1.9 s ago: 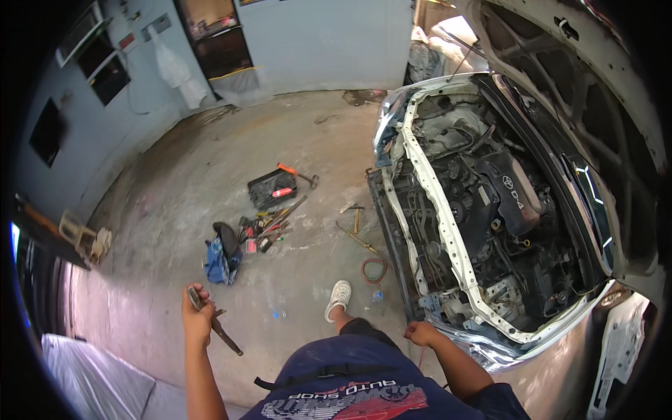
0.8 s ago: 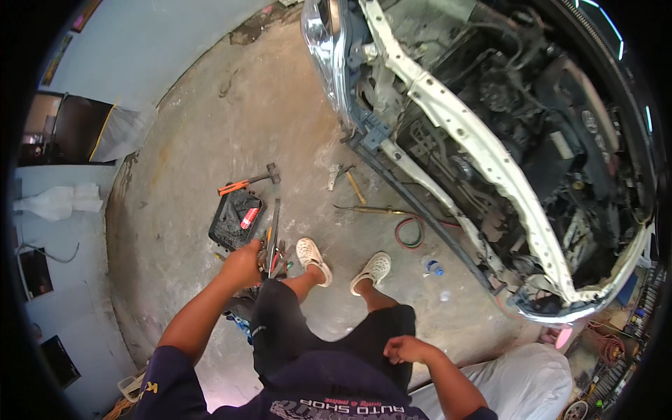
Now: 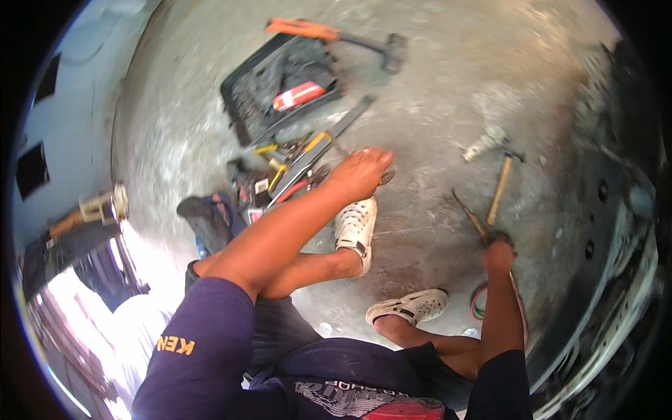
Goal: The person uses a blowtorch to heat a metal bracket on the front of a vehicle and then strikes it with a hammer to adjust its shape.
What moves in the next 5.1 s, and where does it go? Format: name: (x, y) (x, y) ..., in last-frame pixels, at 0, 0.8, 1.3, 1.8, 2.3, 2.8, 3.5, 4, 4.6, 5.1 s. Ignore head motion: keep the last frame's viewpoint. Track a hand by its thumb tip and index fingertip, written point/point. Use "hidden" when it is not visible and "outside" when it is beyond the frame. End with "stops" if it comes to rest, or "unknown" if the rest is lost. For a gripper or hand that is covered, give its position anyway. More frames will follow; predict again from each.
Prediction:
brass gas torch: (479, 226) (488, 166) (482, 161) (505, 244) (484, 283) (491, 274) (511, 243) (507, 267) (510, 259) (522, 286)
clear water bottle with blue cap: (318, 343) (318, 343) (334, 334) (248, 205) (426, 110) stops
green lighter: hidden (312, 207) (312, 207) (312, 207) hidden hidden hidden hidden (603, 149) (547, 218)
short flat steel bar: (368, 166) (302, 202) hidden hidden hidden hidden (311, 204) (321, 180) stops
left hand: (375, 177)/(387, 158) (287, 305)/(278, 299) (341, 350)/(338, 345) (251, 221)/(249, 204) (418, 102)/(410, 85) (422, 116)/(419, 85) (317, 218)/(316, 213) (323, 193)/(320, 191) (575, 51)/(586, 99) (541, 140)/(533, 174)
right hand: (487, 251)/(497, 245) (475, 197)/(481, 194) (463, 196)/(470, 197) (481, 256)/(480, 249) (441, 327)/(457, 290) (447, 318)/(459, 294) (468, 303)/(494, 277) (450, 314)/(476, 295) (442, 308)/(474, 290) (454, 324)/(480, 307)

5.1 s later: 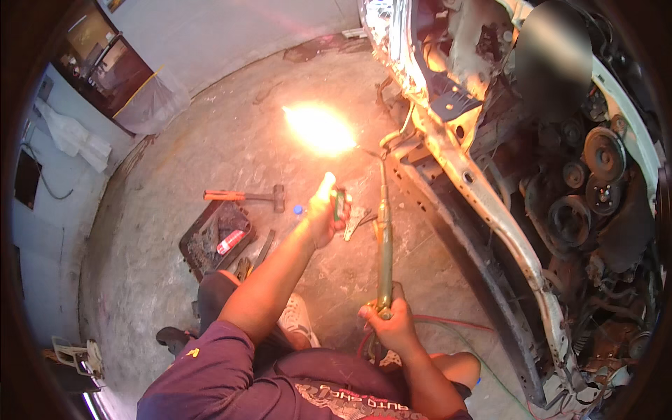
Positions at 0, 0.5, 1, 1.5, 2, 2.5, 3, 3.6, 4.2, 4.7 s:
brass gas torch: (384, 255) (387, 281) (379, 282) (376, 263) (378, 272) (373, 273) (373, 271) (373, 273) (373, 272) (379, 268)
green lighter: (340, 204) (320, 296) stops
left hand: (331, 182)/(343, 200) (313, 285)/(309, 283) (303, 278)/(301, 275) (311, 241)/(309, 234) (319, 236)/(317, 230) (319, 233)/(317, 226) (322, 235)/(320, 229) (322, 236)/(321, 228) (321, 234)/(319, 228) (261, 218)/(263, 214)
right hand: (361, 309)/(376, 291) (367, 328)/(379, 311) (361, 324)/(372, 313) (356, 320)/(363, 302) (361, 322)/(369, 324) (357, 325)/(368, 324) (357, 324)/(367, 320) (357, 324)/(367, 321) (358, 323)/(368, 320) (359, 312)/(368, 314)

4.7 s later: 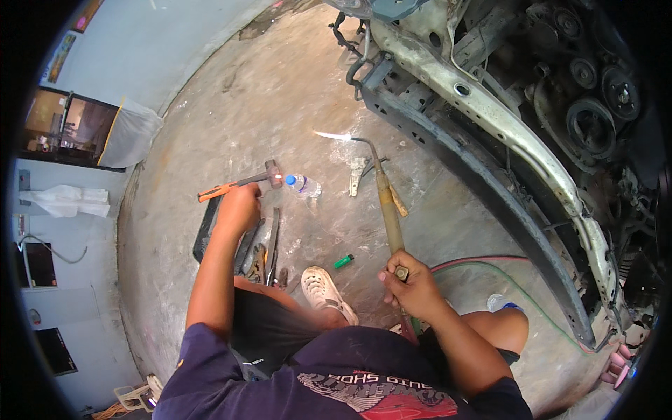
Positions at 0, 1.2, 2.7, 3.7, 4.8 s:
brass gas torch: (392, 220) (393, 220) (389, 217) (443, 215) (382, 239)
left hand: (256, 200)/(257, 195) (263, 197)/(269, 193) (309, 218)/(310, 215) (288, 270)/(282, 265) (322, 178)/(344, 176)
right hand: (381, 276)/(391, 276) (382, 275)/(394, 275) (381, 269)/(380, 256) (460, 224)/(458, 233) (393, 282)/(417, 260)

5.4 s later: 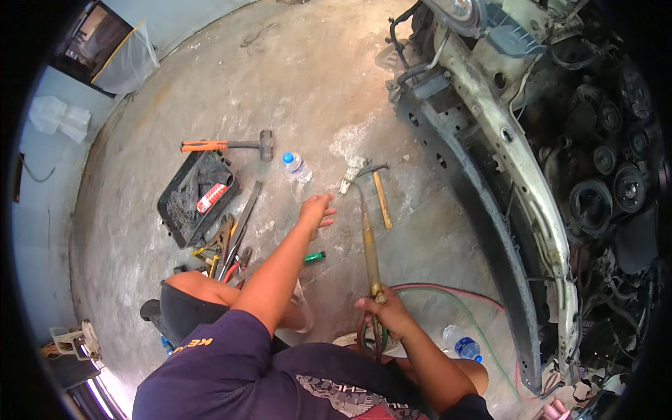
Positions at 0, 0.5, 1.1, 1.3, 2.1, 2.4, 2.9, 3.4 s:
brass gas torch: (371, 257) (373, 261) (372, 248) (372, 247) (395, 243) (416, 251) (392, 271) (392, 215)
green lighter: (314, 257) (322, 234) (331, 182) (336, 185) (340, 213) (337, 242) stops
small white metal bracket: (352, 173) (352, 173) (352, 173) (352, 173) (352, 173) (352, 173) (351, 184) (319, 177)
left hand: (327, 200)/(327, 202) (324, 236)/(324, 229) (325, 165)/(337, 178) (328, 169)/(340, 182) (337, 201)/(344, 215) (344, 217)/(335, 211) (342, 198)/(338, 191) (302, 175)/(305, 188)
right hand: (361, 301)/(365, 294) (363, 304)/(372, 300) (358, 298)/(371, 293) (359, 298)/(371, 292) (377, 289)/(384, 282) (391, 298)/(400, 291) (368, 326)/(378, 313) (363, 276)/(369, 262)

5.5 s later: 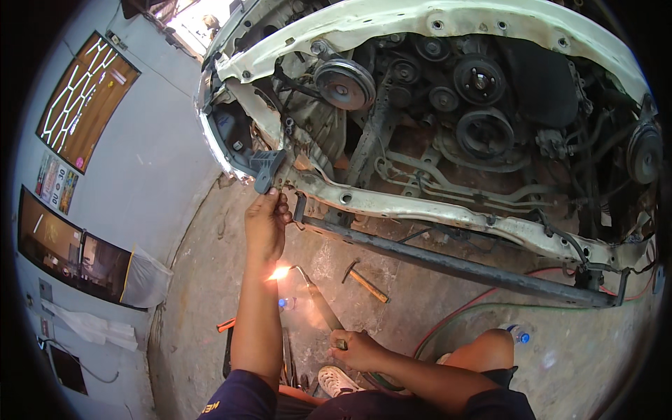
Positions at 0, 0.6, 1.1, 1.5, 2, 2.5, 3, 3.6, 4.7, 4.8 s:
brass gas torch: (324, 309) (326, 305) (327, 305) (333, 304) (332, 301) (334, 299) (333, 302) (334, 299) (331, 294) (332, 295)
small white metal bracket: (284, 181) (285, 176) (284, 177) (293, 184) (290, 186) (291, 185) (291, 186) (297, 189) stops
left hand: (275, 191)/(281, 195) (275, 191)/(283, 191) (275, 191)/(281, 194) (291, 193)/(293, 198) (289, 193)/(294, 200) (290, 192)/(295, 202) (293, 192)/(298, 199) (298, 196)/(303, 202) (301, 198)/(310, 208) (300, 198)/(309, 208)
right hand: (328, 353)/(336, 350) (330, 348)/(337, 346) (330, 351)/(338, 348) (343, 345)/(349, 345) (349, 340)/(350, 342) (343, 340)/(350, 341) (348, 339)/(349, 342) (344, 336)/(350, 338) (344, 328)/(351, 330) (344, 328)/(350, 329)

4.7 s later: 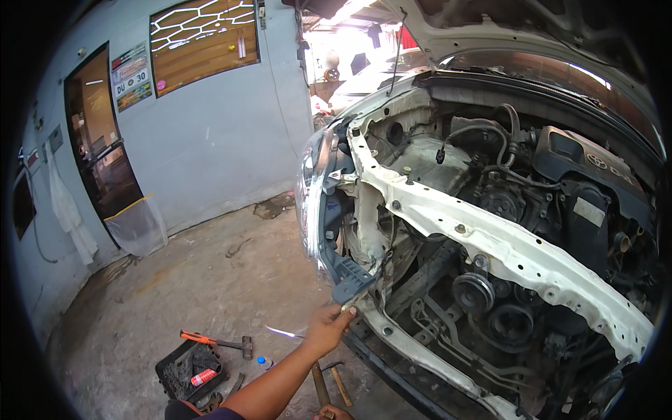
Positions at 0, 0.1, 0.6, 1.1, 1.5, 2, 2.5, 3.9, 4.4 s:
brass gas torch: (320, 385) (320, 386) (316, 388) (316, 389) (315, 386) (315, 386) (320, 390) (396, 354) (386, 355)
small white metal bracket: (352, 301) (351, 302) (351, 301) (352, 304) (350, 303) (343, 298) (346, 296) (346, 292) (341, 291)
left hand: (353, 310)/(353, 319) (352, 310)/(353, 319) (352, 307)/(356, 312) (353, 308)/(356, 310) (350, 309)/(351, 314) (343, 304)/(347, 308) (343, 304)/(347, 303) (345, 299)/(347, 302) (341, 299)/(345, 294)
right hand: (316, 416)/(321, 419) (316, 415)/(320, 419) (314, 416)/(315, 418) (314, 417)/(315, 418) (313, 418)/(313, 419) outside outside (362, 408)/(368, 400) (358, 407)/(365, 398)

